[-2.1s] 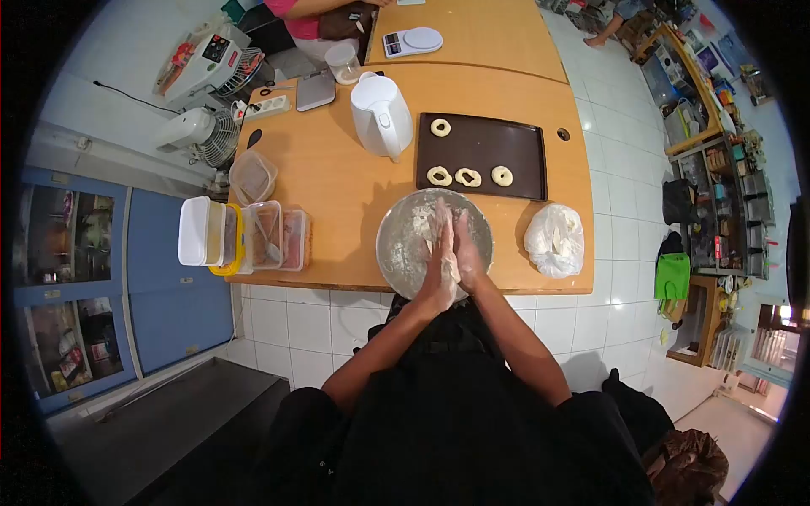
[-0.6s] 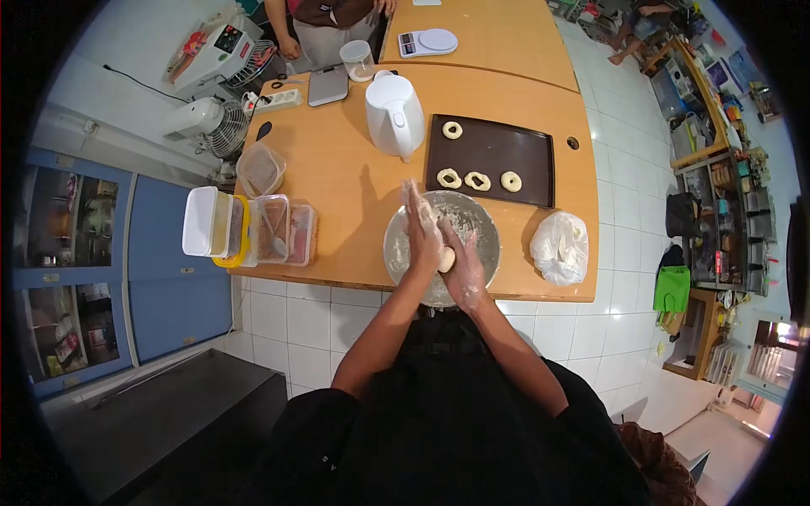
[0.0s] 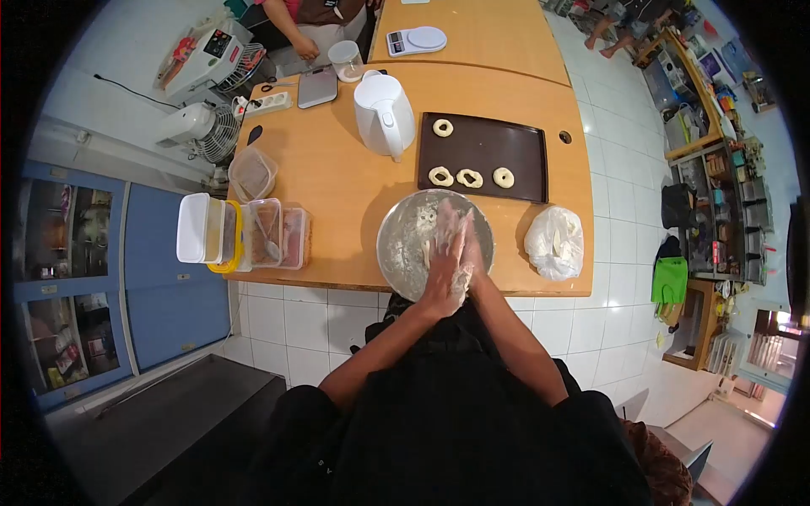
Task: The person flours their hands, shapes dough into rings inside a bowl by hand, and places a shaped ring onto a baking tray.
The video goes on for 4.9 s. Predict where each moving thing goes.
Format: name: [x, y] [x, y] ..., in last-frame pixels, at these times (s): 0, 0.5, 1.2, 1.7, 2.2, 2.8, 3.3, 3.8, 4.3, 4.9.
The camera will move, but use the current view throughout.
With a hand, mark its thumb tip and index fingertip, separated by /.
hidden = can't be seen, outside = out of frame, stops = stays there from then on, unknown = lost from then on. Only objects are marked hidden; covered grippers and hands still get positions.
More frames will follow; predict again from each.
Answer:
pale piece of dough: [439, 256] [439, 254] [437, 256] [457, 255] [441, 260] [443, 259] [431, 264] [445, 259] [454, 255] [453, 253]
left hand: [467, 256]/[456, 217] [436, 219]/[421, 189] [432, 212]/[418, 191] [460, 255]/[448, 212] [451, 240]/[435, 207] [424, 233]/[425, 220] [408, 219]/[417, 213] [435, 219]/[413, 193] [441, 232]/[442, 216] [433, 239]/[441, 226]
right hand: [473, 213]/[442, 209] [463, 227]/[429, 221] [458, 228]/[426, 218] [467, 219]/[437, 214] [457, 235]/[430, 227] [482, 227]/[448, 213] [477, 244]/[444, 231] [468, 238]/[439, 227] [473, 226]/[453, 212] [459, 233]/[439, 222]

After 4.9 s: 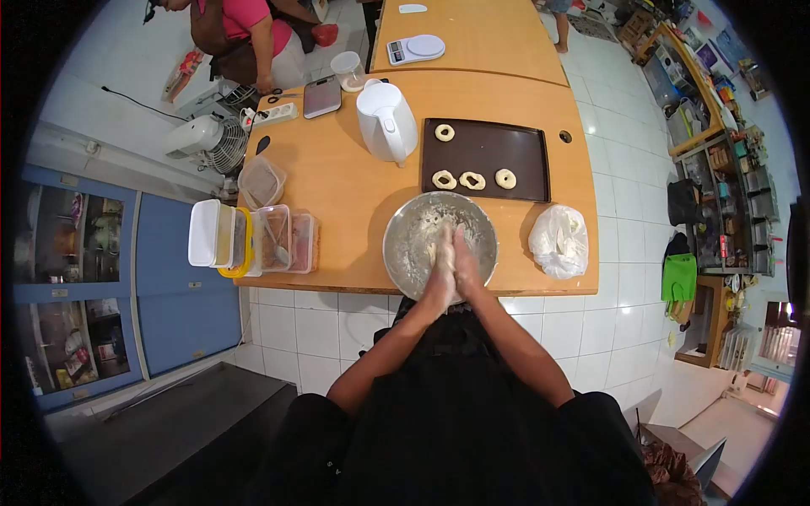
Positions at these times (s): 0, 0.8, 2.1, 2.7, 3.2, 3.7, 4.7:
pale piece of dough: [456, 251] [454, 249] [431, 249] [437, 251] [442, 253] [448, 255] [459, 258]
left hand: [435, 237]/[443, 225] [443, 241]/[445, 221] [421, 210]/[402, 192] [456, 258]/[446, 219] [436, 226]/[418, 197] [439, 211]/[421, 186] [466, 241]/[446, 206]
right hand: [460, 231]/[442, 222] [473, 223]/[449, 211] [454, 231]/[429, 219] [472, 216]/[444, 213] [457, 229]/[428, 219] [464, 231]/[436, 221] [494, 227]/[461, 208]

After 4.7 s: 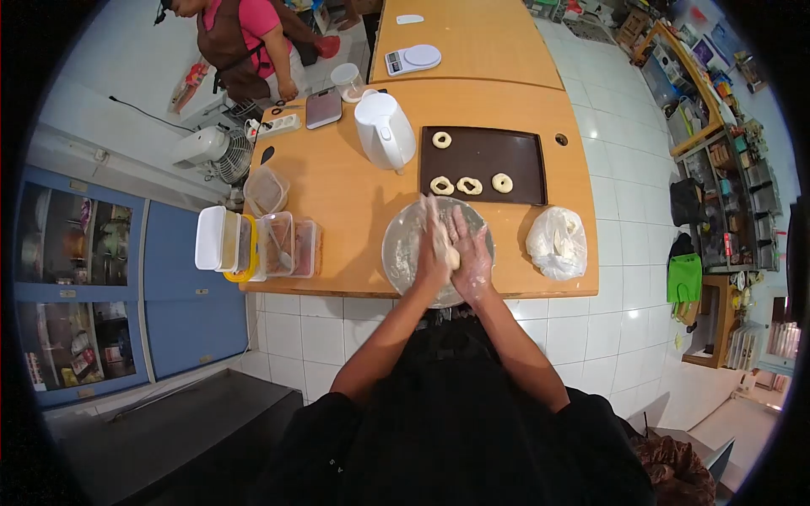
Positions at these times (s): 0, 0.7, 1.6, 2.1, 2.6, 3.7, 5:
pale piece of dough: [452, 258] [443, 252] [436, 246] [441, 252] [446, 258] [430, 256] [437, 263]
left hand: [456, 241]/[438, 208] [434, 241]/[429, 224] [431, 216]/[422, 196] [451, 245]/[442, 210] [412, 225]/[420, 202] [435, 261]/[436, 245] [433, 261]/[433, 247]
right hand: [485, 227]/[453, 210] [479, 229]/[448, 217] [459, 232]/[429, 226] [461, 211]/[434, 205] [454, 220]/[429, 216] [444, 245]/[432, 243] [448, 252]/[443, 256]

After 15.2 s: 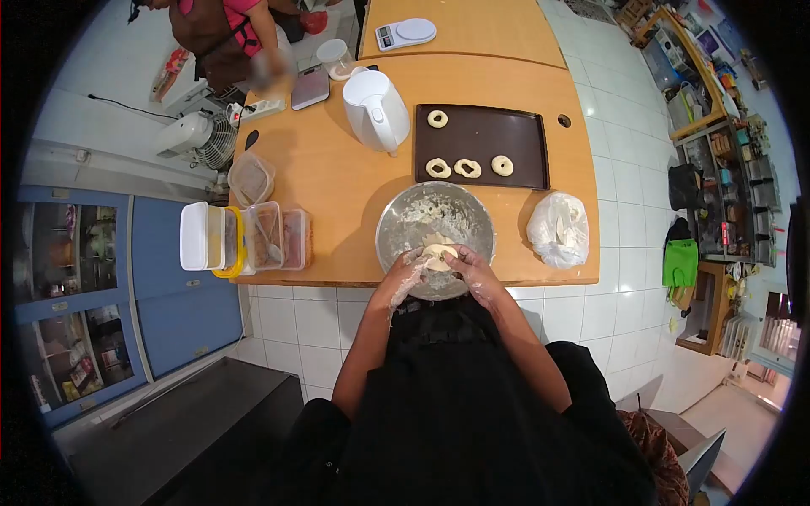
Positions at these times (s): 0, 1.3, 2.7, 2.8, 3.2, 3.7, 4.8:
pale piece of dough: [439, 256] [444, 250] [442, 253] [443, 250] [440, 238] [445, 245] [442, 246]
left hand: [427, 257]/[434, 252] [433, 265]/[430, 243] [430, 259]/[444, 260] [433, 262]/[445, 259] [434, 268]/[438, 241] [435, 264]/[441, 247] [430, 254]/[437, 270]
right hand: [448, 254]/[442, 251] [451, 247]/[449, 243] [451, 248]/[439, 247] [453, 243]/[441, 240] [445, 250]/[448, 232] [464, 243]/[446, 245] [475, 232]/[456, 228]

